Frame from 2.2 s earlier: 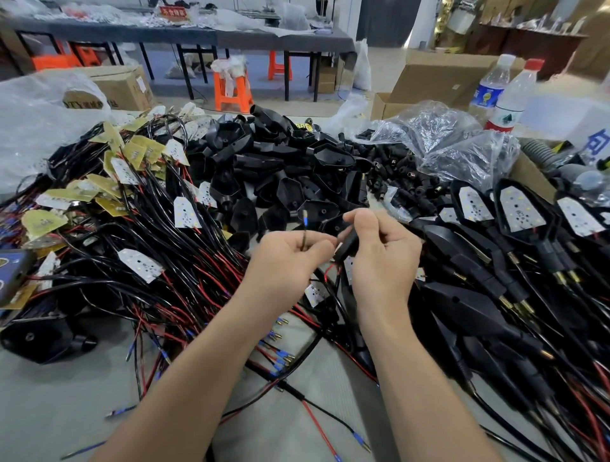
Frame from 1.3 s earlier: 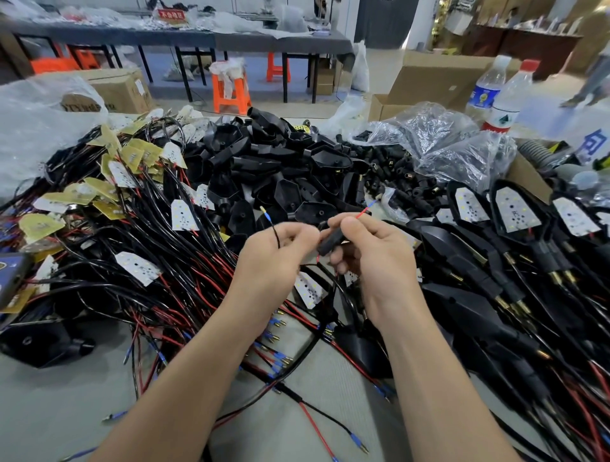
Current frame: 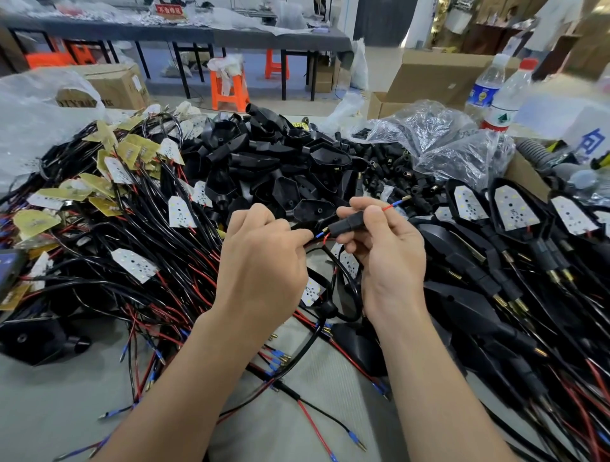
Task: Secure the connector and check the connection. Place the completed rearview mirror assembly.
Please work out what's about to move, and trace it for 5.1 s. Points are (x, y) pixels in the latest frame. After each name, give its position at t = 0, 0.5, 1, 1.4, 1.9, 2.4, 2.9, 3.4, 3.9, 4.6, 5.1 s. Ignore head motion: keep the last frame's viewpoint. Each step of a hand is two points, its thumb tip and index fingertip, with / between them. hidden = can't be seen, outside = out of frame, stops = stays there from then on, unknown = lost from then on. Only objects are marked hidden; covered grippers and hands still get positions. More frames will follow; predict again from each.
black connector stem with brass thread: (346, 225) (339, 230) (340, 229) (337, 235) (334, 232) (306, 230) (321, 228) (324, 233) (322, 234) (328, 250) (334, 241)
black mirror assembly with LED board and cable: (313, 291) (314, 293) (308, 288) (310, 290) (306, 287) (302, 287) (307, 287) (310, 288) (311, 287) (317, 309) (332, 273)
left hand: (290, 242)/(308, 239) (296, 241)/(316, 235) (312, 231)/(321, 239) (313, 239)/(321, 221) (299, 223)/(308, 227) (271, 203)/(282, 206) (284, 220)/(299, 222) (294, 235)/(310, 244) (297, 244)/(305, 237) (326, 256)/(330, 280) (328, 250)/(315, 264)
right hand: (369, 211)/(350, 205) (360, 217)/(343, 214) (358, 217)/(343, 214) (351, 220)/(336, 218) (352, 220)/(338, 218) (324, 224)/(311, 219) (339, 221)/(330, 216) (340, 222)/(345, 213) (339, 220)/(342, 215) (348, 212)/(338, 223) (385, 207)/(372, 224)

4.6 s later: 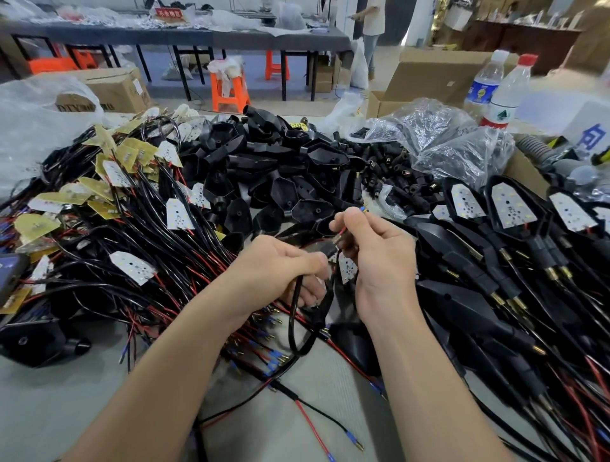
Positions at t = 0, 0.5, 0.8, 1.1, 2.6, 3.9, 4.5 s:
black connector stem with brass thread: (325, 251) (331, 242) (336, 249) (300, 227) (319, 225) (341, 229) (354, 237)
black mirror assembly with LED board and cable: (315, 310) (327, 275) (303, 293) (297, 292) (281, 278) (289, 238) (303, 251)
left hand: (324, 257)/(328, 281) (325, 250)/(312, 265) (326, 252)/(332, 289) (285, 222)/(287, 256) (299, 230)/(321, 258) (292, 229)/(295, 236) (311, 251)/(318, 261)
right hand: (345, 213)/(335, 224) (382, 207)/(369, 224) (409, 194)/(400, 202) (420, 186)/(406, 191) (345, 212)/(339, 202) (354, 197)/(370, 232) (384, 202)/(379, 251)

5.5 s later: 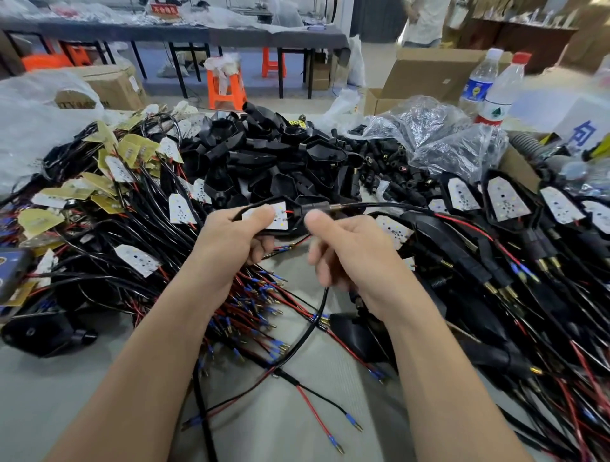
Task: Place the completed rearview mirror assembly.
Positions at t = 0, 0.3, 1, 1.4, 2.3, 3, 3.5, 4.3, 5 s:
black connector stem with brass thread: (316, 210) (313, 192) hidden hidden hidden hidden hidden hidden hidden
black mirror assembly with LED board and cable: (271, 217) (261, 198) outside outside hidden hidden hidden hidden hidden
white LED board with black and red cable: hidden hidden hidden hidden (196, 210) (327, 139) (368, 160) (393, 173) (354, 174)
left hand: (270, 211)/(281, 232) (255, 189)/(243, 213) (541, 261)/(580, 254) (405, 242)/(435, 237) (192, 226)/(190, 211) (280, 217)/(299, 231) (276, 216)/(285, 238) (276, 225)/(272, 254) (283, 230)/(281, 234)
right hand: (306, 211)/(308, 261) (320, 208)/(309, 182) (594, 247)/(573, 237) (453, 240)/(432, 222) (211, 230)/(211, 217) (317, 169)/(313, 153) (295, 228)/(285, 213) (306, 218)/(304, 214) (287, 248)/(276, 241)

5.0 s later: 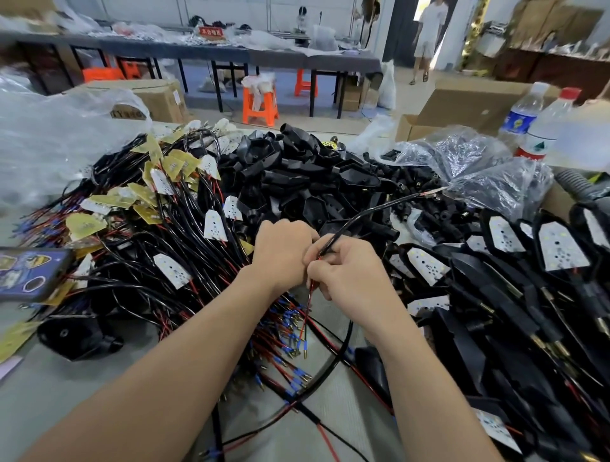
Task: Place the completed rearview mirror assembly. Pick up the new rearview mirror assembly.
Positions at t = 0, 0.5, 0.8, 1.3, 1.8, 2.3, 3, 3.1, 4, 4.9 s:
white LED board with black and red cable: (391, 203) (394, 206) (399, 207) (395, 214) (358, 207) (375, 200) (379, 214) (378, 215) (367, 199) (426, 273)
black plastic mirror housing: hidden hidden hidden (299, 259) (313, 253) (319, 267) (320, 270) (321, 262) (324, 226) (351, 225)
left hand: (310, 251)/(308, 255) (309, 263)/(321, 265) (313, 253)/(329, 252) (297, 246)/(300, 212) (306, 250)/(321, 240) (306, 260)/(319, 250) (315, 257)/(316, 247) (314, 252)/(310, 240) (297, 261)/(315, 233) (267, 262)/(279, 235)
right hand: (315, 272)/(305, 265) (325, 268)/(318, 263) (333, 267)/(324, 263) (322, 257)/(309, 251) (323, 257)/(326, 276) (344, 240)/(335, 232) (349, 238)/(353, 238) (345, 240)/(349, 240) (334, 247)/(332, 216) (332, 247)/(335, 205)

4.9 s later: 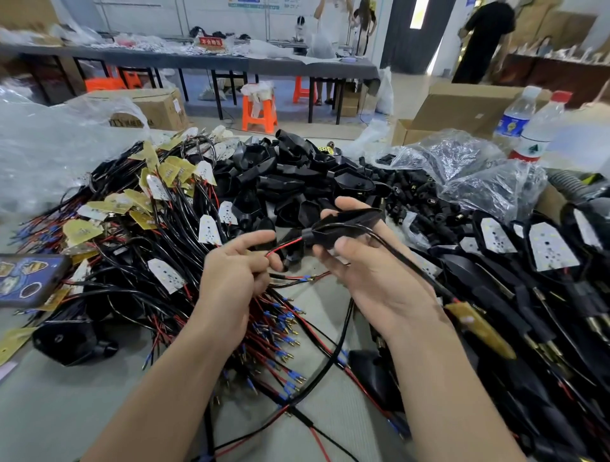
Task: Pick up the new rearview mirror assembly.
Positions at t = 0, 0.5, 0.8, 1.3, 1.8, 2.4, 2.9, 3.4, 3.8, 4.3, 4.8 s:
white LED board with black and red cable: (419, 273) (420, 225) (400, 219) (387, 203) (404, 210) (396, 197) (371, 180) (403, 182) (401, 187) (336, 196) (272, 239)
black plastic mirror housing: (343, 227) (344, 223) (331, 225) (332, 228) (337, 224) (334, 229) (338, 227) (386, 212) (389, 217) (360, 228) (322, 253)
left hand: (261, 265)/(274, 238) (264, 262)/(289, 247) (261, 268)/(278, 256) (256, 263)/(282, 260) (298, 255)/(320, 253) (304, 261)/(316, 239) (283, 265)/(293, 275) (244, 267)/(253, 272) (252, 272)/(259, 272) (294, 263)/(314, 250) (278, 235)/(284, 227)
right hand: (325, 249)/(328, 208) (339, 230)/(344, 196) (329, 232)/(328, 200) (328, 230)/(332, 214) (336, 236)/(332, 202) (331, 237)/(332, 219) (340, 226)/(335, 217) (389, 216)/(376, 204) (392, 219)/(382, 205) (359, 223)/(344, 223) (327, 245)/(308, 259)

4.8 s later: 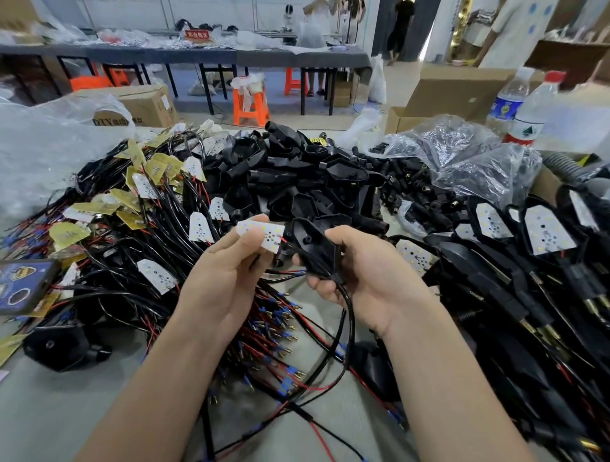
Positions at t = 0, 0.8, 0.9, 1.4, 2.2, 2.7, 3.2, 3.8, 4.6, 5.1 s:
white LED board with black and red cable: (263, 234) (265, 238) (247, 234) (269, 254) (228, 249) (307, 279) (334, 389) (352, 450) (356, 448) (357, 449)
black plastic mirror housing: (315, 247) (272, 246) (255, 240) (279, 253) (239, 243) (311, 274) (333, 389) (338, 444) (334, 434) (336, 435)
left hand: (268, 230)/(275, 221) (266, 239)/(266, 226) (248, 235)/(243, 219) (281, 265)/(286, 235) (234, 216)/(271, 245) (302, 273)/(297, 300) (287, 241)/(304, 248) (265, 239)/(263, 233) (280, 250)/(278, 250) (279, 252)/(279, 253)
right hand: (319, 238)/(300, 253) (305, 232)/(288, 260) (303, 255)/(301, 263) (323, 236)/(314, 228) (316, 151)/(357, 168) (368, 168)/(357, 157) (322, 228)/(323, 207) (281, 298)/(290, 300) (408, 218)/(408, 217) (425, 185)/(419, 193)

